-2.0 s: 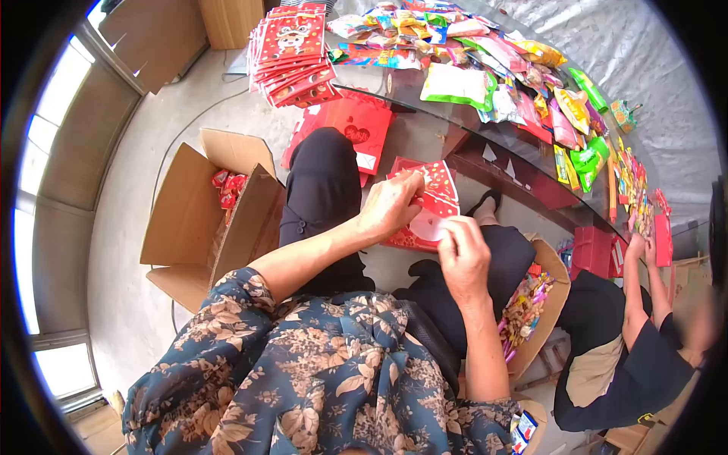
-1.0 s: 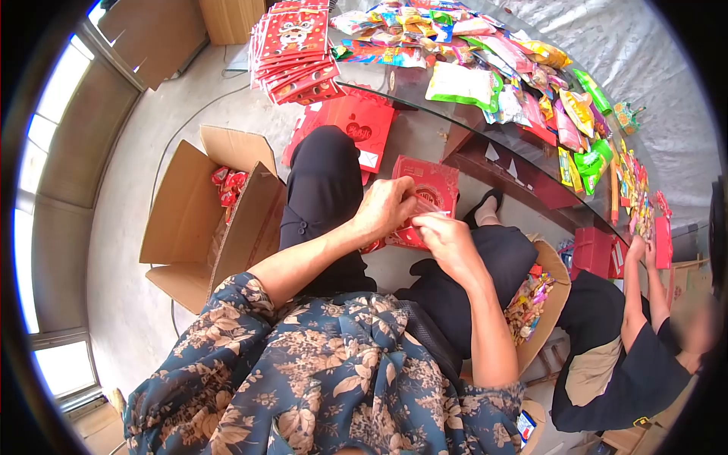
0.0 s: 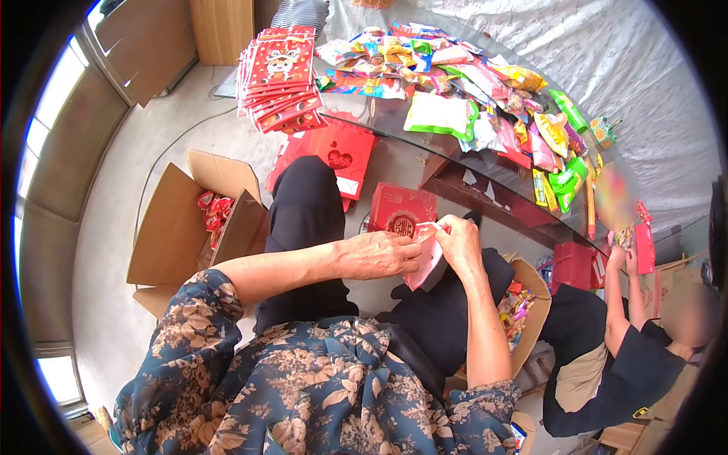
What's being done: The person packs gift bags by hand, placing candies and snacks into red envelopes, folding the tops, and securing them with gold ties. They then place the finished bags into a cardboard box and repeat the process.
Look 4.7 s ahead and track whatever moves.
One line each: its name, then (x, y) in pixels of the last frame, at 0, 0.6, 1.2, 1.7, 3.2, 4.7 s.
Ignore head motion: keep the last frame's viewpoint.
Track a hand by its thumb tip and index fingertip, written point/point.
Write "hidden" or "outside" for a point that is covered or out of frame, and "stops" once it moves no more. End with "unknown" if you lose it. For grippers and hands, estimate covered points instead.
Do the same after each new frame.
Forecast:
red patterned gift bag: (422, 255) (421, 235) (426, 225) stops
left hand: (399, 268)/(410, 261) (403, 241)/(404, 238) (413, 236)/(416, 230) (421, 240)/(424, 235) (411, 241)/(422, 235) (414, 239)/(420, 235)
right hand: (436, 227)/(439, 227) (450, 231)/(443, 237) (435, 246)/(433, 249) (433, 249)/(431, 250) (427, 254)/(427, 251) (426, 255)/(427, 253)

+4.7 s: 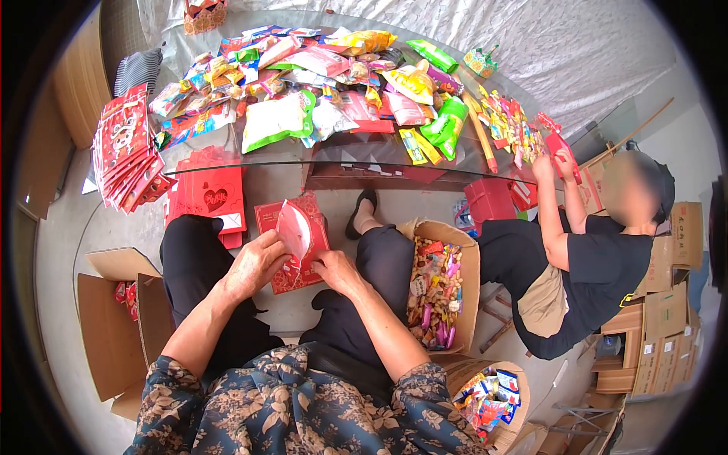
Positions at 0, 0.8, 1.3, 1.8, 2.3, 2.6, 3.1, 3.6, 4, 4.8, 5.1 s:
red patterned gift bag: (299, 237) (299, 237) (287, 239) (280, 236) (277, 234) (278, 237) (278, 229) (277, 238) (274, 237) (271, 244) (267, 243)
white snack packet: (329, 118) (329, 118) (329, 118) (326, 113) (333, 111) (359, 91) (355, 173) (337, 219) (327, 218) (325, 223) (318, 226)
right hand: (313, 264)/(315, 260) (313, 264)/(315, 261) (344, 183)/(345, 178) (303, 147)/(316, 129) (338, 119)/(342, 118) (384, 101)/(387, 101) (395, 186)/(392, 188) (375, 223)/(373, 224) (359, 229)/(356, 229) (347, 238)/(347, 237) (337, 245)/(338, 245)

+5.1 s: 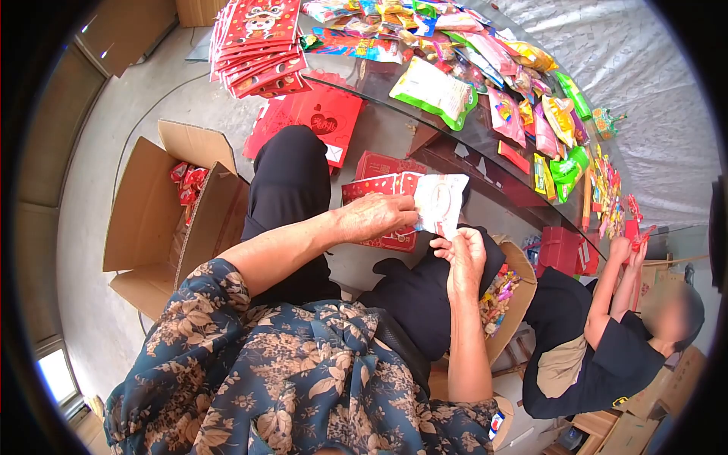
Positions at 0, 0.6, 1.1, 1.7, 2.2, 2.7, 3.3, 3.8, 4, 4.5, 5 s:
red patterned gift bag: (390, 196) (397, 201) (396, 202) (398, 196) (401, 195) (391, 187) (397, 185) (402, 186) (423, 221) (415, 234) (421, 233)
white snack packet: (439, 204) (438, 227) (437, 228) (433, 225) (428, 228) (425, 232) (422, 233) (423, 225) (423, 222) (413, 237) hidden
left hand: (399, 225)/(408, 221) (399, 236)/(406, 232) (406, 243)/(408, 234) (412, 208)/(417, 185) (411, 205)/(405, 198) (420, 212)/(414, 206) (420, 224)/(419, 217) (423, 231)/(420, 224) (419, 209)/(417, 201) (416, 217)/(413, 207) (409, 223)/(423, 215)
right hand: (456, 231)/(455, 231) (449, 228)/(453, 228) (449, 230)/(451, 229) (439, 227)/(444, 227) (433, 232)/(442, 234) (431, 232)/(437, 233) (427, 224)/(428, 221) (431, 221)/(428, 209) (458, 230)/(460, 221) (444, 230)/(445, 230) (443, 228)/(443, 229)

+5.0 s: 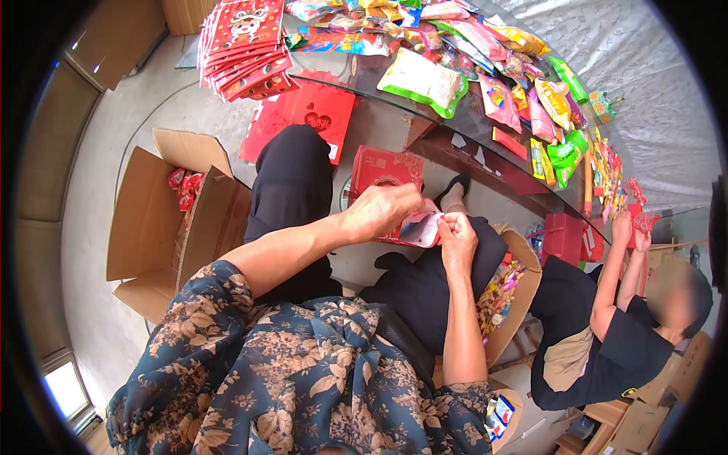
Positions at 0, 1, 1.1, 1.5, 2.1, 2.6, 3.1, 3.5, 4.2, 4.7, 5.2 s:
red patterned gift bag: (417, 225) (412, 199) (414, 198) (416, 197) (420, 198) (418, 196) (418, 197) (416, 198) (413, 199) (415, 208) (417, 210)
flat red snack bar: (510, 142) (510, 142) (508, 139) (510, 135) (536, 159) (537, 157) (533, 154) (541, 147) (437, 196) (428, 200) (418, 211)
long yellow snack packet: (543, 162) (543, 162) (543, 162) (543, 162) (537, 152) (534, 152) (528, 160) (533, 152) (428, 205) (426, 211) (425, 214)
left hand: (405, 215)/(418, 206) (396, 203)/(406, 200) (396, 202)/(406, 199) (398, 201)/(408, 199) (399, 205)/(410, 204) (399, 204)/(410, 201) (402, 203)/(410, 201) (402, 203)/(409, 202) (401, 205)/(412, 201) (398, 211)/(406, 209) (398, 214)/(408, 212)
right hand: (440, 219)/(441, 220) (519, 157)/(525, 143) (515, 152)/(522, 136) (516, 141)/(521, 143) (534, 161)/(549, 158) (534, 164)/(543, 156) (529, 165)/(533, 163) (537, 158)/(541, 149) (440, 208)/(438, 199) (449, 214)/(445, 205) (442, 220)/(441, 215)

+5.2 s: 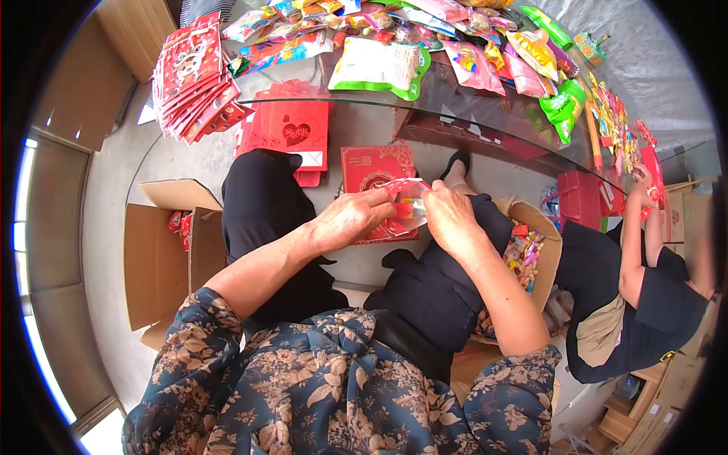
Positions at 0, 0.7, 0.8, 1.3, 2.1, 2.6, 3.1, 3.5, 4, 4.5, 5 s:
red patterned gift bag: (399, 209) (392, 210) (390, 213) (398, 209) (396, 207) (395, 214) (385, 215) (393, 211) stops
long yellow snack packet: (415, 208) (406, 200) (397, 198) hidden hidden hidden hidden hidden hidden hidden hidden
small yellow candy packet: (494, 56) (494, 56) (494, 56) (494, 56) (494, 56) (494, 56) (494, 56) (494, 56) (494, 56) (494, 54) (485, 97)
left hand: (380, 218)/(389, 215) (380, 219)/(388, 215) (378, 218)/(386, 217) (372, 220)/(379, 216) (371, 224)/(381, 217) (377, 225)/(387, 222) (373, 221)/(381, 215) (370, 214)/(377, 211) (361, 220)/(367, 217) (365, 215)/(372, 210) (365, 214)/(372, 210)
right hand: (433, 213)/(431, 206) (403, 209)/(402, 185) (394, 209)/(392, 184) (420, 201)/(426, 198) (409, 203)/(405, 198) (388, 214)/(390, 208) (394, 208)/(389, 208) (426, 190)/(432, 182) (473, 141)/(471, 134) (494, 78)/(500, 61) (513, 118)/(505, 101)

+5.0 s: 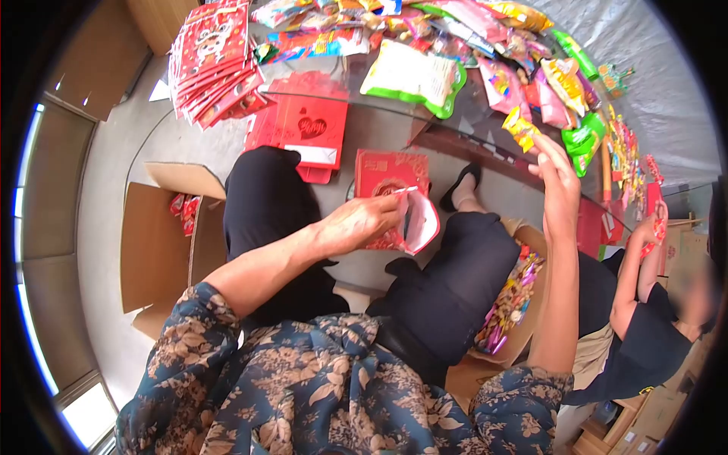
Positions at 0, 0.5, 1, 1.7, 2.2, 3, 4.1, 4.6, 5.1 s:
red patterned gift bag: (411, 222) (408, 226) (406, 217) (410, 228) (409, 203) stops
left hand: (384, 227)/(392, 223) (389, 232)/(395, 227) (386, 233)/(391, 230) (391, 225)/(394, 222) (416, 210)/(413, 204) (394, 213)/(389, 225) (408, 208)/(415, 219) stops
right hand: (543, 154)/(536, 134) (433, 234)/(423, 221) (399, 229)/(395, 230) (436, 207)/(427, 207) (417, 223)/(401, 225) (404, 221)/(389, 227) (409, 221)/(395, 227) (398, 228)/(397, 227) (399, 226)/(401, 223)

